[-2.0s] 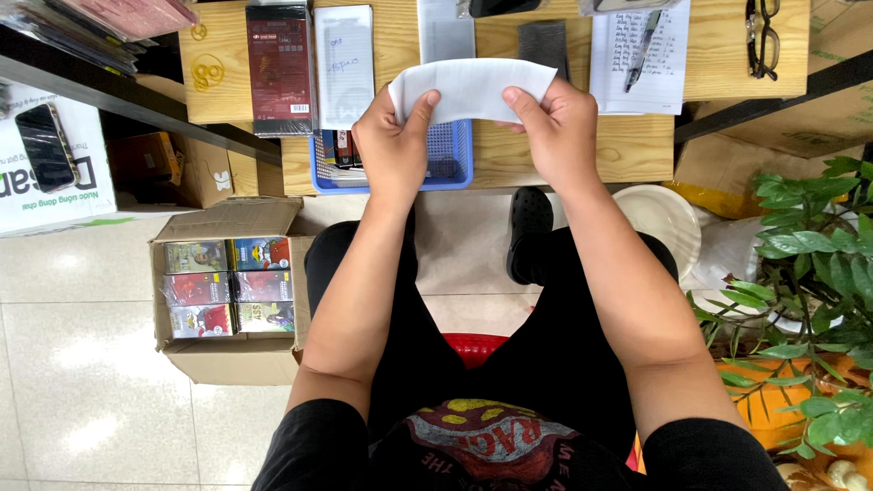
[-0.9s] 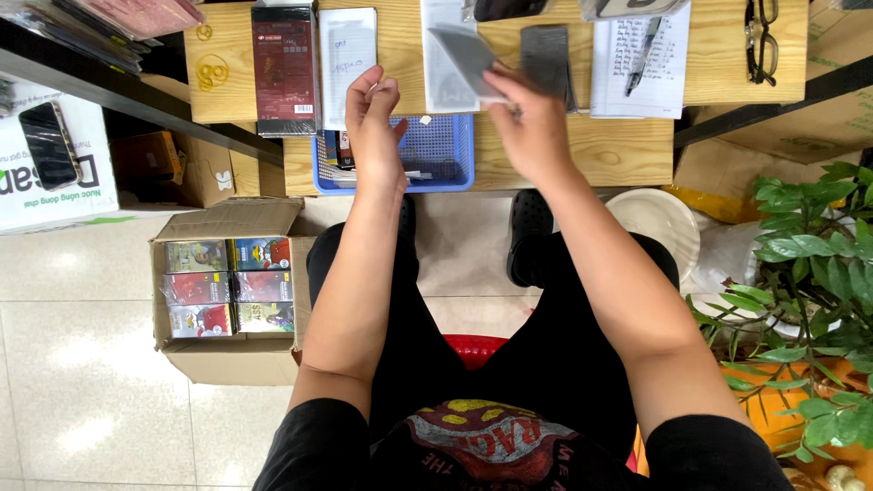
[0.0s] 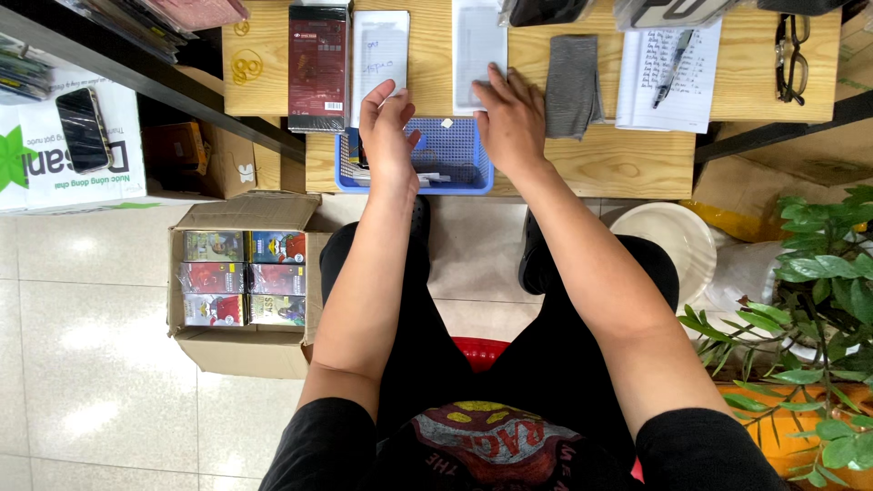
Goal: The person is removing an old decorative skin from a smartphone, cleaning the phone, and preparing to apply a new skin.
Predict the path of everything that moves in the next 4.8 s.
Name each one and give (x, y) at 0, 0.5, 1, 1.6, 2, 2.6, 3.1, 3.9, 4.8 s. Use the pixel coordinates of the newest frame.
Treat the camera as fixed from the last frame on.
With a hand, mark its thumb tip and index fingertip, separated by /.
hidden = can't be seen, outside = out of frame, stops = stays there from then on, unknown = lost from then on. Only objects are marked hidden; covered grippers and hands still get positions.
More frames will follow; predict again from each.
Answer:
plain white paper sleeve: (479, 56) (507, 59) stops
white sleeve with blue handwriting: (379, 63) (378, 69) (375, 69) (382, 73) (482, 112) (473, 126) (490, 136) (509, 160) (555, 214)
glossy black screen protector: hidden hidden hidden hidden hidden hidden hidden (529, 85) (591, 144)
left hand: (400, 97)/(394, 85) (383, 98)/(379, 139) (374, 116)/(374, 129) (389, 118)/(386, 127) (488, 176)/(479, 176) (422, 96)/(504, 80) (449, 101)/(529, 122) (481, 131)/(529, 138) (536, 189)/(575, 202)
right hand: (477, 113)/(474, 84) (495, 110)/(494, 98) (490, 125)/(489, 117) (489, 147)/(483, 139) (484, 158)/(483, 150) (486, 189)/(477, 189) (486, 188)/(487, 184) (577, 126)/(574, 117) (635, 122)/(581, 91)

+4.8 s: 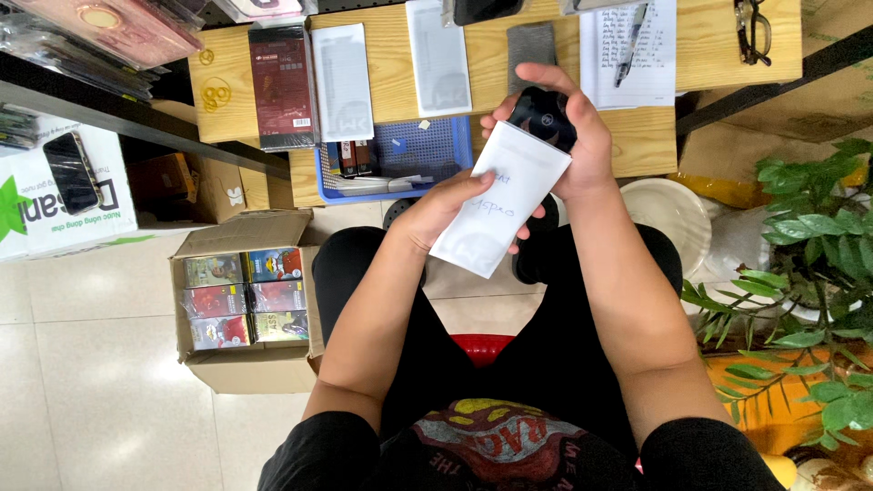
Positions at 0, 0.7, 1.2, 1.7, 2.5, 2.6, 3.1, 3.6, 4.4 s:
white sleeve with blue handwriting: (499, 199) (384, 94) (387, 76) (372, 81) stops
glossy black screen protector: (537, 125) (583, 104) (568, 112) (543, 134) (481, 151) (478, 152) (430, 127) (416, 115) (476, 153)
left hand: (491, 177)/(537, 185) (375, 76)/(360, 87) (379, 82)/(349, 41) (474, 118)/(507, 149) (452, 134)/(504, 133) (446, 134)/(482, 119) (389, 113)/(430, 95) (374, 102)/(440, 81) (448, 135)/(478, 104)
right hand: (574, 99)/(522, 74) (683, 36)/(622, 25) (656, 39)/(597, 34) (629, 46)/(537, 59) (508, 154)/(504, 77) (504, 167)/(488, 91) (440, 229)/(412, 173) (431, 238)/(402, 186) (509, 146)/(510, 71)

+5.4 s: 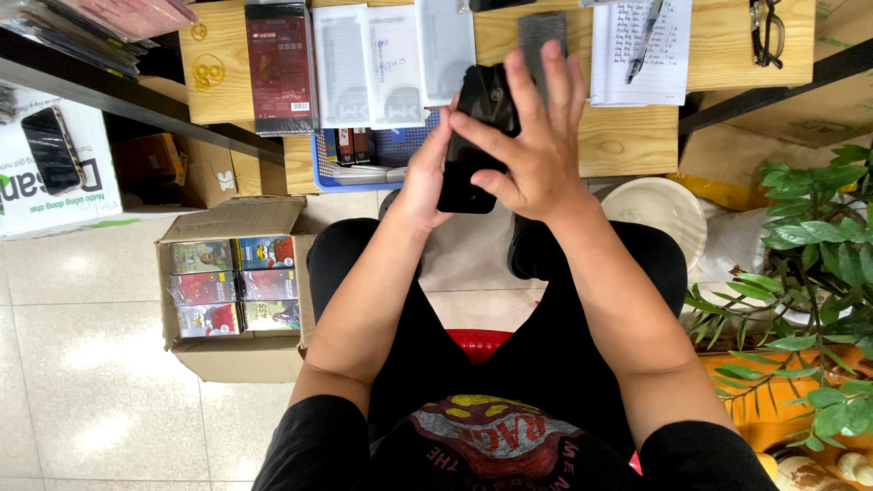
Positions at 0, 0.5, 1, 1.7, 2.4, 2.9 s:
glossy black screen protector: (479, 139) (486, 148) (482, 144) (467, 128) (430, 106) (391, 87)
left hand: (444, 110)/(489, 89) (462, 122)/(499, 96) (456, 120)/(493, 86) (424, 103)/(493, 109) (382, 90)/(432, 67) (342, 78)/(401, 54)
right hand: (478, 186)/(450, 114) (511, 146)/(516, 62) (512, 142)/(508, 62) (519, 137)/(512, 61) (500, 152)/(468, 95) (485, 165)/(444, 133)

